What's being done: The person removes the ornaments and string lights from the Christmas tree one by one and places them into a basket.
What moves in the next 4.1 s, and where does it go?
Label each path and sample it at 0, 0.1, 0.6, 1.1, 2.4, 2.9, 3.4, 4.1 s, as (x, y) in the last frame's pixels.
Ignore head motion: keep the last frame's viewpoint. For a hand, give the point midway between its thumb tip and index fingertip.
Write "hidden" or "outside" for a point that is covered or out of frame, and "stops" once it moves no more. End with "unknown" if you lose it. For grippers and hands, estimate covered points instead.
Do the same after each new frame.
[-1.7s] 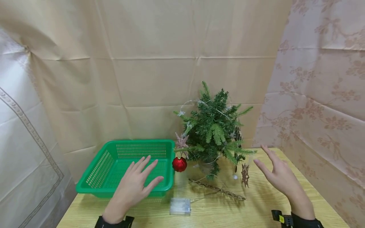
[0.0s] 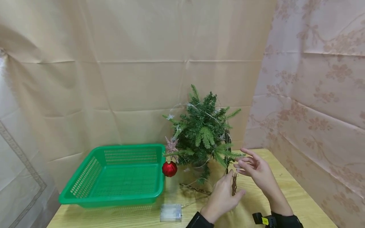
pink glitter star ornament: (234, 182) (234, 183) (236, 182) (239, 183) (239, 177) (238, 176) stops
left hand: (240, 179) (240, 179) (236, 181) (234, 179) (235, 174) (234, 172) (231, 170) (229, 169)
right hand: (241, 155) (241, 154) (242, 153) (245, 154) (247, 164) (248, 167) stops

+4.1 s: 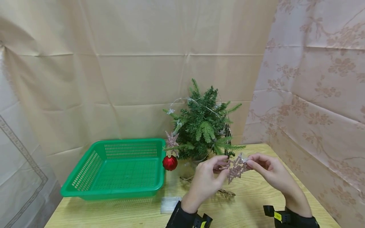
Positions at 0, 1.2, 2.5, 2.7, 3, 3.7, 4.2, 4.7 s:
pink glitter star ornament: (237, 168) (221, 167) (154, 132) (148, 129) (145, 135) (149, 151) (150, 160) (150, 162)
left hand: (229, 164) (213, 165) (145, 128) (141, 126) (139, 131) (144, 148) (145, 157) (145, 160)
right hand: (248, 163) (235, 162) (167, 186) (157, 192) (153, 193) (153, 195) (154, 193) (154, 190)

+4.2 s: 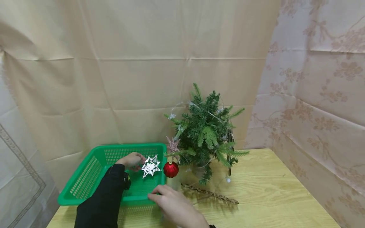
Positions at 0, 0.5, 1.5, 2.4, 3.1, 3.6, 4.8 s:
pink glitter star ornament: (151, 166) (150, 167) (147, 171) (147, 175) (144, 176) stops
left hand: (145, 162) (146, 165) (141, 171) (144, 170) (150, 156) (157, 162) (169, 168)
right hand: (154, 200) (155, 198) (155, 197) (155, 197) (156, 185) (173, 163) (173, 164)

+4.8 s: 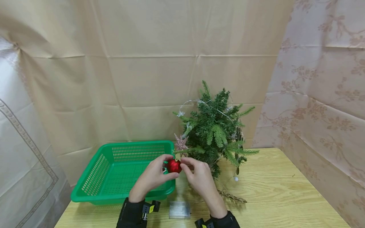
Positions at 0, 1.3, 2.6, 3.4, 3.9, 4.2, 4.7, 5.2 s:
red ball ornament: (174, 167) (170, 161) (162, 157) (151, 156) (146, 152) (141, 156) (138, 165) (137, 166)
left hand: (177, 165) (173, 160) (163, 156) (153, 154) (147, 150) (143, 155) (139, 164) (139, 163)
right hand: (181, 162) (178, 157) (170, 162) (159, 191) stops

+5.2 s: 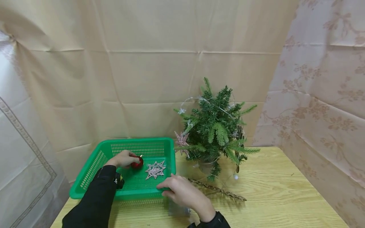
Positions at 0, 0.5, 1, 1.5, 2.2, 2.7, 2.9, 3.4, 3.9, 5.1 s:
left hand: (138, 160) (139, 160) (135, 160) (137, 162) (134, 157) (143, 145) (152, 139) (174, 138) stops
right hand: (160, 191) (160, 191) (159, 191) (160, 192) (161, 190) (173, 156) (178, 141) (185, 131) (191, 129) (192, 124)

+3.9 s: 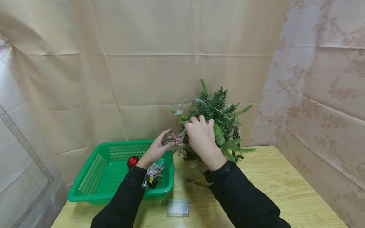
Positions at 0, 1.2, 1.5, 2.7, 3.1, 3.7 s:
pink glitter star ornament: (179, 142) (179, 144) (178, 141) (147, 137) (134, 143) (122, 155)
left hand: (174, 136) (174, 137) (172, 134) (143, 129) (130, 136) (116, 150)
right hand: (188, 130) (189, 125) (187, 123) (154, 156) (155, 182) (155, 192)

